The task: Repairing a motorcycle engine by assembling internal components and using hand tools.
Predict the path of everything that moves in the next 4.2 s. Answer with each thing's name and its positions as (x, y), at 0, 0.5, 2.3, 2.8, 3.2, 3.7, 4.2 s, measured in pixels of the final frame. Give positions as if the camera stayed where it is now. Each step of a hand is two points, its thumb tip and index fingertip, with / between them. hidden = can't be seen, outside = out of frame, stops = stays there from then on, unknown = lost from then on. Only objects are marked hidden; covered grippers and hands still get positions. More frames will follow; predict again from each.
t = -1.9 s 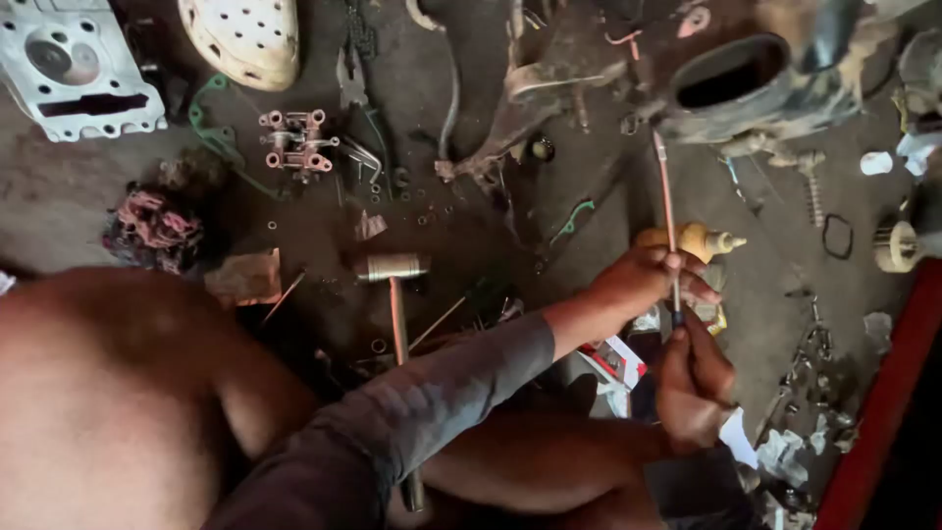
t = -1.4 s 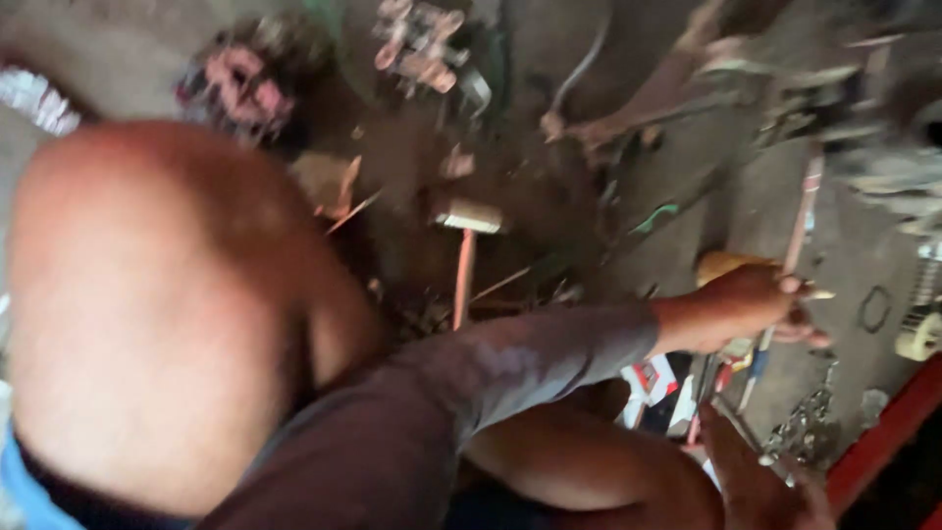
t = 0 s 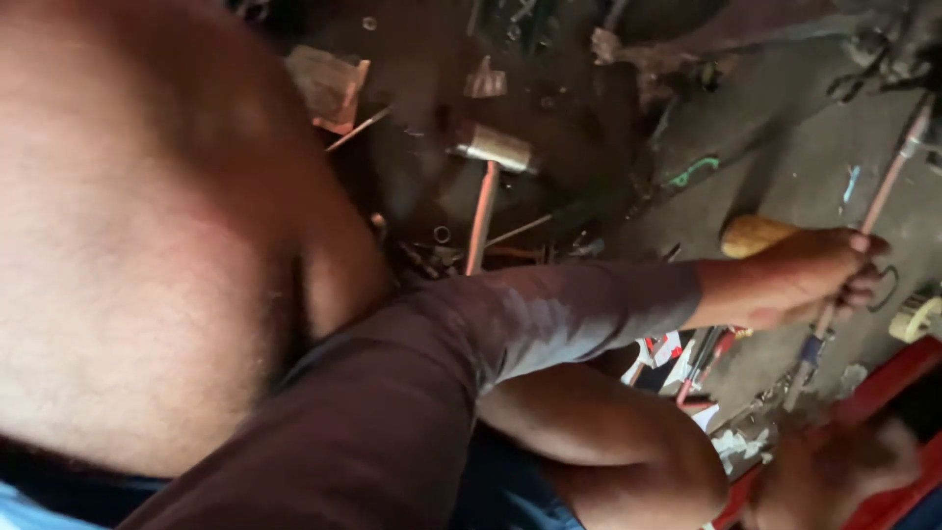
steel T-handle socket wrench with blue band: (846, 280) (866, 284) (829, 262) (828, 272) (818, 268) (819, 266) (819, 253)
left hand: (865, 244)/(873, 257) (894, 263)/(886, 274) (877, 222)/(917, 224) (877, 202)/(921, 215) (874, 202)/(916, 214) (855, 208)/(886, 223) (868, 228)/(899, 247)

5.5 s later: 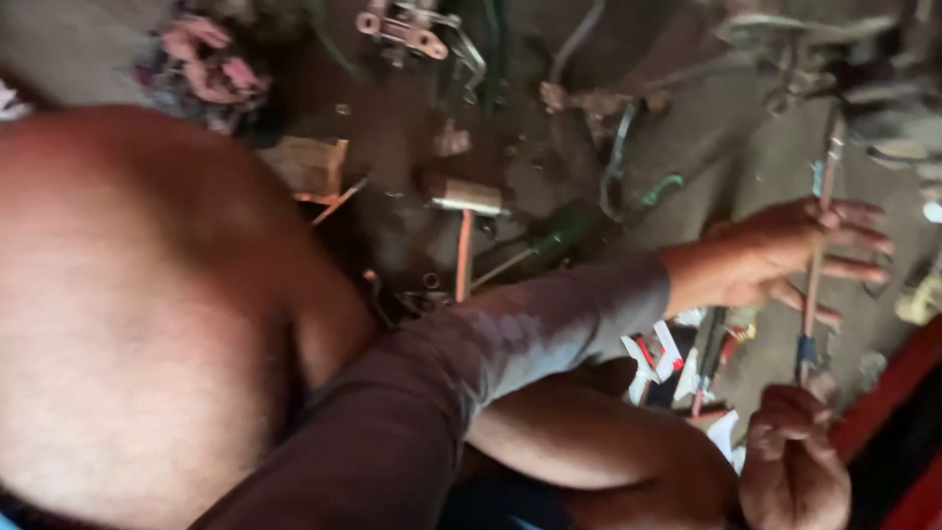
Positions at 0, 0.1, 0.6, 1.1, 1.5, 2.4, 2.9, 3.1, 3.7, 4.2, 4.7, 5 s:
steel T-handle socket wrench with blue band: (815, 272) (814, 264) (803, 263) (825, 273) (828, 255) (815, 252) (803, 269) (800, 266) (804, 264) (822, 280) (832, 277) (868, 265)
left hand: (844, 206)/(878, 213) (840, 204)/(879, 215) (829, 195)/(872, 210) (854, 225)/(872, 245) (864, 260)/(878, 253) (841, 219)/(859, 236) (844, 221)/(861, 242) (837, 218)/(856, 239) (838, 238)/(858, 248) (852, 250)/(873, 256) (865, 243)/(881, 261) (899, 252)/(915, 234)
right hand: (783, 412)/(801, 392) (758, 411)/(788, 401) (786, 422)/(827, 408) (770, 377)/(802, 359) (765, 459)/(783, 453) (807, 408)/(800, 394) (760, 395)/(763, 374) (790, 398)/(757, 368) (842, 370)/(830, 361) (794, 410)/(802, 389) (805, 402)/(798, 381) outside

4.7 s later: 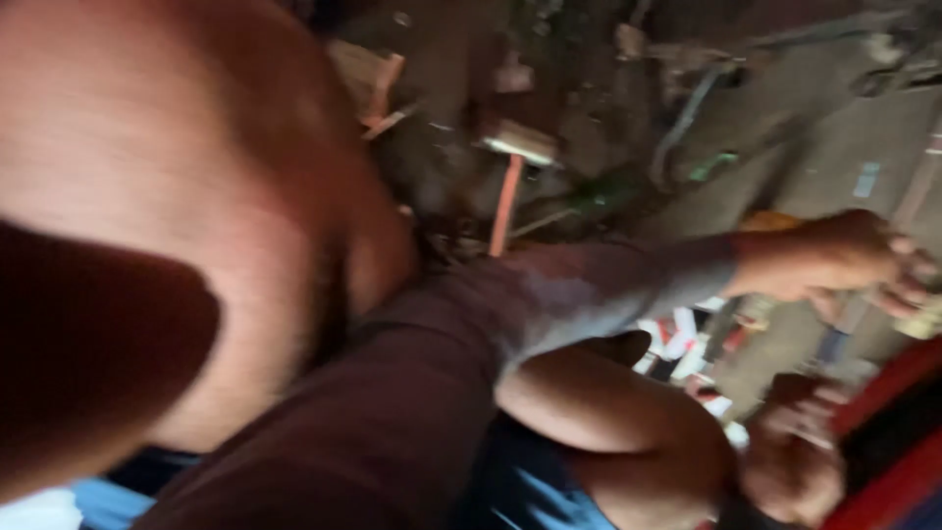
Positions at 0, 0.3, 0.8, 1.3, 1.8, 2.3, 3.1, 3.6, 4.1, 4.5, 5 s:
steel T-handle socket wrench with blue band: (868, 280) (917, 271) (925, 316) (904, 325) (849, 318) (859, 322) (826, 307) (825, 318) (803, 298) (800, 293) (824, 289)
left hand: (912, 249)/(922, 270) outside outside outside (927, 266)/(934, 294) (916, 268)/(921, 288) (882, 274)/(892, 288) (867, 265)/(855, 276) (841, 253)/(836, 261) (821, 250)/(834, 264) (854, 253)/(863, 256)
right hand: (813, 400)/(810, 379) outside (844, 455)/(853, 438) (888, 465)/(866, 424) (834, 471)/(843, 436) (842, 488)/(837, 459) (776, 449)/(795, 417) outside (833, 467)/(765, 453) (802, 419)/(793, 442) (753, 442)/(759, 418)

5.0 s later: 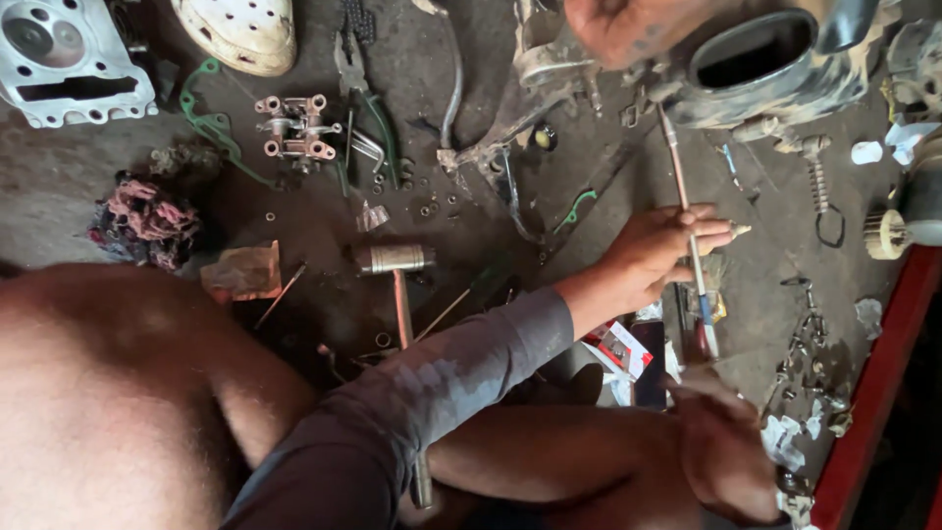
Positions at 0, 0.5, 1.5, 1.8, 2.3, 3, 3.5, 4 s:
steel T-handle socket wrench with blue band: (693, 250) (687, 245) (695, 266) (689, 254) (680, 258) (636, 259) (657, 261) (662, 276)
left hand: (698, 216)/(715, 213) (706, 223)/(718, 219) (709, 215)/(705, 204) (709, 201)/(698, 199) (672, 189)/(678, 177) (646, 124)/(655, 125) (669, 118)/(677, 125) (669, 136)/(669, 141)
right hand: (694, 396)/(691, 373) (717, 370)/(708, 349) (722, 427)/(722, 410) (856, 368)/(871, 330) (700, 316)/(686, 322) (673, 308)/(665, 301) (681, 337)/(653, 332) (679, 344)/(673, 346)

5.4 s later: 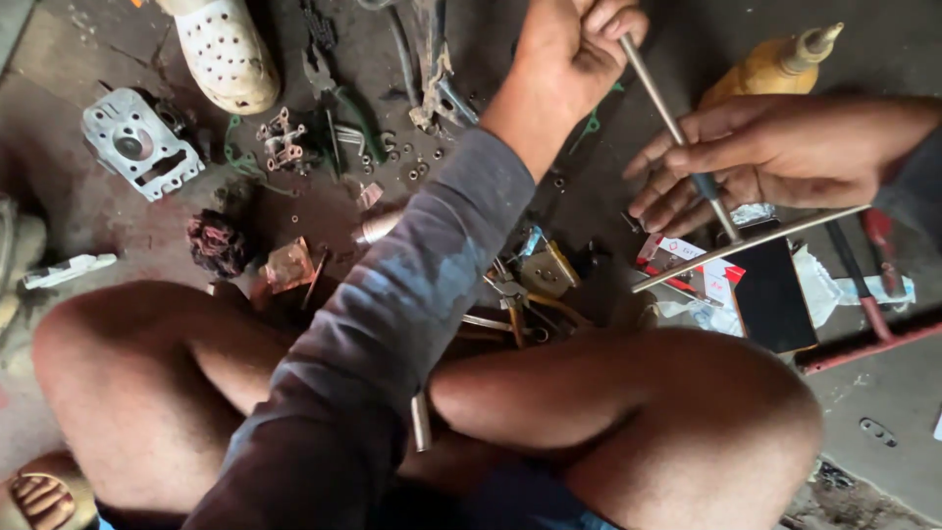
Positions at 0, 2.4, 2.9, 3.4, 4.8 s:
steel T-handle socket wrench with blue band: (674, 132) (821, 43) (846, 41) (887, 16) (681, 122)

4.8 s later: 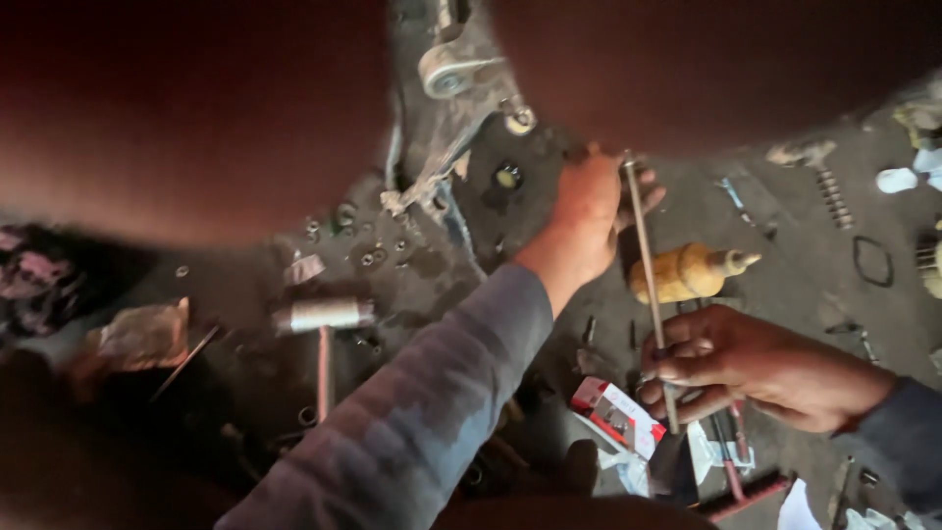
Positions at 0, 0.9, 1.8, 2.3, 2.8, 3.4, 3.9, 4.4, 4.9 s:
steel T-handle socket wrench with blue band: (652, 302) (633, 292) (668, 283) (679, 304) (659, 323) (623, 314) (615, 299) (700, 286) (718, 280)
small metal loop bracket with bolt: hidden hidden hidden hidden hidden (635, 188) (701, 309) (626, 238) (586, 318)
left hand: (618, 150)/(623, 146) (608, 148)/(617, 144) (635, 127)/(644, 118) (647, 109)/(655, 116) (634, 135)/(628, 140) (652, 203)/(649, 199) (701, 326)/(716, 323) (633, 274)/(629, 268) (543, 208)/(567, 231)
right hand: (650, 362)/(647, 373) (648, 341)/(627, 346) (666, 355)/(663, 352) (689, 379)/(690, 377) (674, 389)/(672, 386) (611, 307)/(604, 315) (598, 320)/(588, 331) (661, 312)/(660, 291) (579, 343)/(570, 292)

